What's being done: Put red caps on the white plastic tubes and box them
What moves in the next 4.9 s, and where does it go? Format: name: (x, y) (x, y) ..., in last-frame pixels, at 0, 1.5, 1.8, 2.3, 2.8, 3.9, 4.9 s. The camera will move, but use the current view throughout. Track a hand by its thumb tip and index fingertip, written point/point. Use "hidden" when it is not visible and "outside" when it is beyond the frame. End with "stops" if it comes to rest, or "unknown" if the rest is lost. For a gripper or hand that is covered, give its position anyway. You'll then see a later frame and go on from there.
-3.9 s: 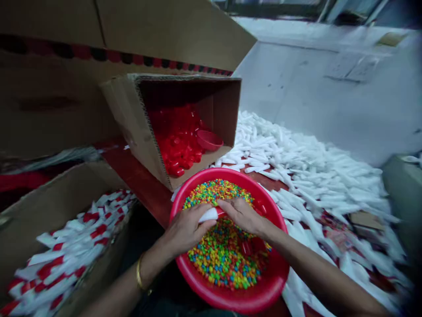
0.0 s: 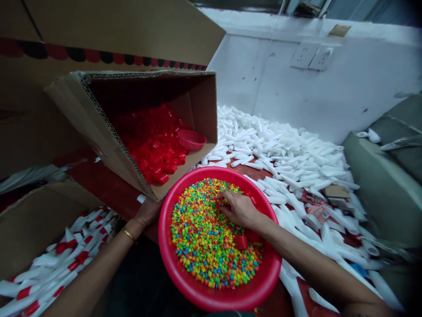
white plastic tube: (142, 199) (161, 205) (159, 221) (140, 212) (142, 219) (112, 234) (202, 213)
left hand: (167, 200)/(174, 193) (170, 205)/(171, 204) (166, 216)/(163, 212) (146, 205)/(145, 205) (151, 211)/(142, 210) (130, 219)/(119, 217) (206, 216)/(211, 208)
right hand: (222, 208)/(220, 199) (217, 204)/(218, 196) (216, 206)/(217, 199) (217, 208)/(218, 200) (218, 207)/(217, 198) (218, 208)/(217, 199) (219, 213)/(212, 203)

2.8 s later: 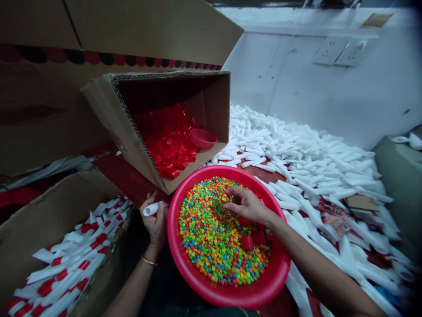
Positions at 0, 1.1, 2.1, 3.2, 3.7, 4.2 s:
white plastic tube: (153, 209) (127, 219) (208, 208) (222, 215) (158, 229) hidden
red cap: (228, 198) (225, 200) (222, 204) (231, 209) (171, 220) hidden
left hand: (161, 202)/(153, 201) (142, 207)/(134, 205) (212, 211)/(217, 205) (224, 225)/(218, 216) (160, 234)/(163, 221) (134, 217)/(130, 222)
right hand: (224, 205)/(225, 196) (224, 206)/(224, 197) (225, 210)/(219, 200) (230, 209)/(235, 223) (223, 204)/(229, 216) (247, 219)/(241, 220)

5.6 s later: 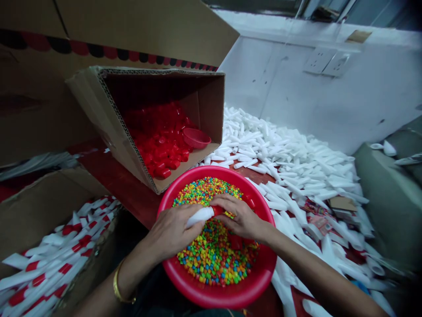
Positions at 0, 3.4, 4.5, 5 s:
red cap: hidden hidden (224, 206) (215, 205)
left hand: (201, 220)/(206, 210) (159, 203)/(151, 192) (158, 216)/(159, 203) (156, 209)/(156, 198)
right hand: (218, 216)/(209, 207) (204, 162)/(204, 162) (223, 212)/(222, 202) (221, 208)/(216, 205)

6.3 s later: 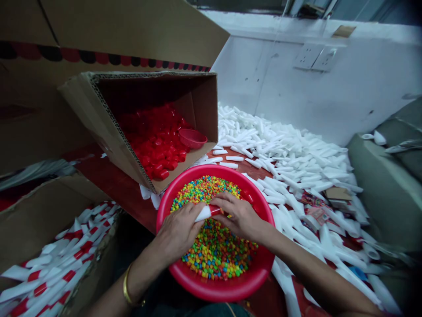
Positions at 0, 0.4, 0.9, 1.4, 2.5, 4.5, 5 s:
white plastic tube: (156, 200) (156, 200) (156, 200) (156, 200) (165, 208) hidden hidden
right hand: (217, 215)/(209, 203) (213, 205)/(219, 223) (215, 204)/(225, 220) (251, 228)/(247, 231) (215, 207)/(217, 196) unknown

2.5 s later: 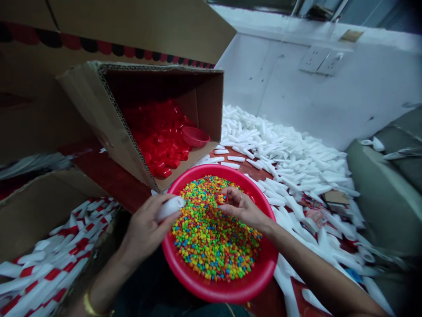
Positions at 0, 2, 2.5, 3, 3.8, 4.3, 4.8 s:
white plastic tube: (169, 208) hidden hidden (215, 217) (211, 219) (207, 216) (202, 228)
red cap: (222, 199) hidden hidden (223, 215) (219, 215) (214, 211) (215, 225)

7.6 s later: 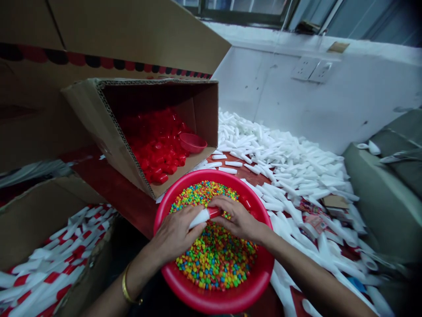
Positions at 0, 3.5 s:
left hand: (202, 223)/(205, 211) (153, 209)/(152, 200)
right hand: (213, 219)/(208, 210) (215, 163)/(215, 165)

